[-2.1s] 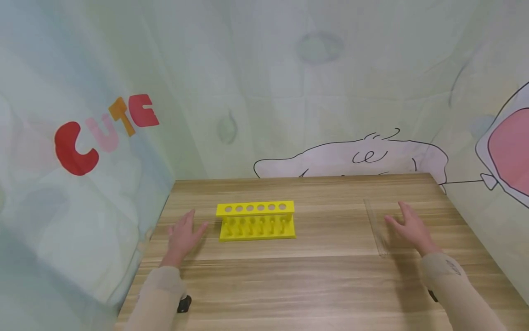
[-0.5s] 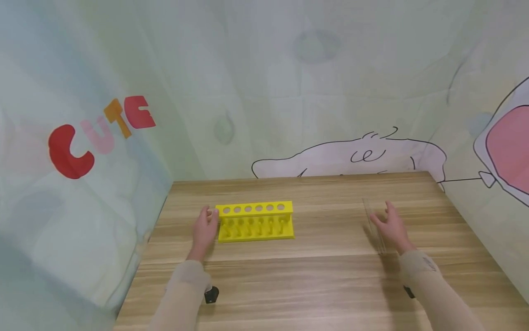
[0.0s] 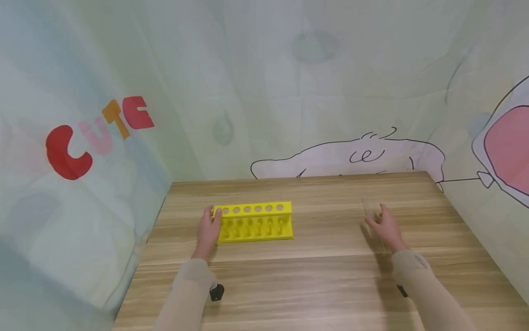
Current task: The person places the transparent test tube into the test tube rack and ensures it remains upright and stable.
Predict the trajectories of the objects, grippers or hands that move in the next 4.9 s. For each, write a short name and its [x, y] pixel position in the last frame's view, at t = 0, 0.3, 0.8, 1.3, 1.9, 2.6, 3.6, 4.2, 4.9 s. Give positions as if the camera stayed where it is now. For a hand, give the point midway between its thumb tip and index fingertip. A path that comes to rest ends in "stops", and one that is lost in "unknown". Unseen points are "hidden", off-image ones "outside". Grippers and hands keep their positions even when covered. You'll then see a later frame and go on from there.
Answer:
transparent test tube: [373, 227] [373, 227] [373, 227] [373, 227] [373, 227] [372, 226] [372, 225] [373, 225] [379, 219]

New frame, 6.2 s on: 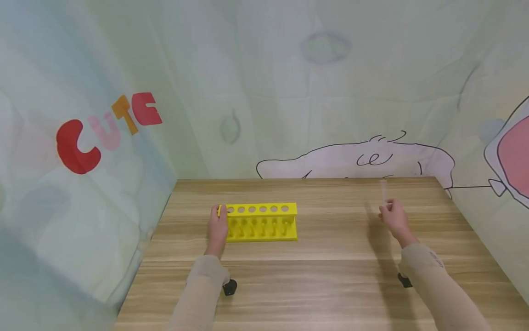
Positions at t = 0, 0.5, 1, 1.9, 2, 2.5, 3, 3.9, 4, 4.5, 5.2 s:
transparent test tube: [386, 213] [384, 211] [382, 210] [371, 208] [370, 208] [361, 205] [355, 202] [344, 199] [342, 199] [335, 197] [325, 192]
right hand: [372, 202] [369, 199] [366, 196] [356, 195] [355, 195] [347, 193] [341, 192] [330, 190] [328, 189] [321, 188] [310, 184]

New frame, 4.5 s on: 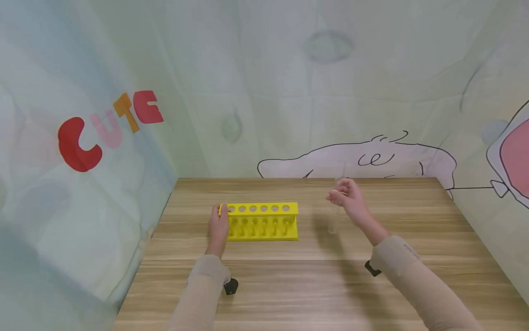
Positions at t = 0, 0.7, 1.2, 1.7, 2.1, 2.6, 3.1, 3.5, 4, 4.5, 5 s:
transparent test tube: [336, 197] [327, 191] [317, 187] [311, 182] [306, 179] [301, 177] [296, 176] [294, 177] [292, 179] [291, 180] [288, 185]
right hand: [323, 188] [312, 184] [303, 179] [298, 177] [293, 174] [290, 170] [285, 170] [282, 170] [280, 171] [277, 173] [274, 177]

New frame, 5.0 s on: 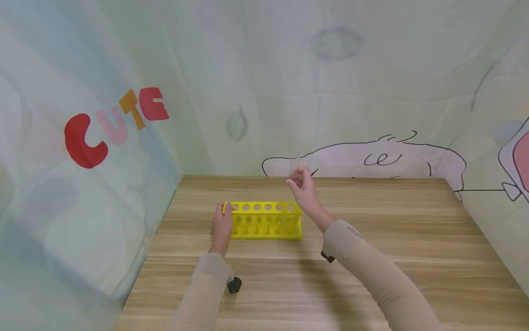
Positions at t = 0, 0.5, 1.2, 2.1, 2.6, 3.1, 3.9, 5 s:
transparent test tube: [293, 184] [292, 188] [292, 190] [292, 196] [292, 199] [291, 202] [291, 204] [292, 206]
right hand: [279, 176] [278, 180] [278, 183] [279, 189] [278, 191] [278, 194] [278, 196] [279, 198]

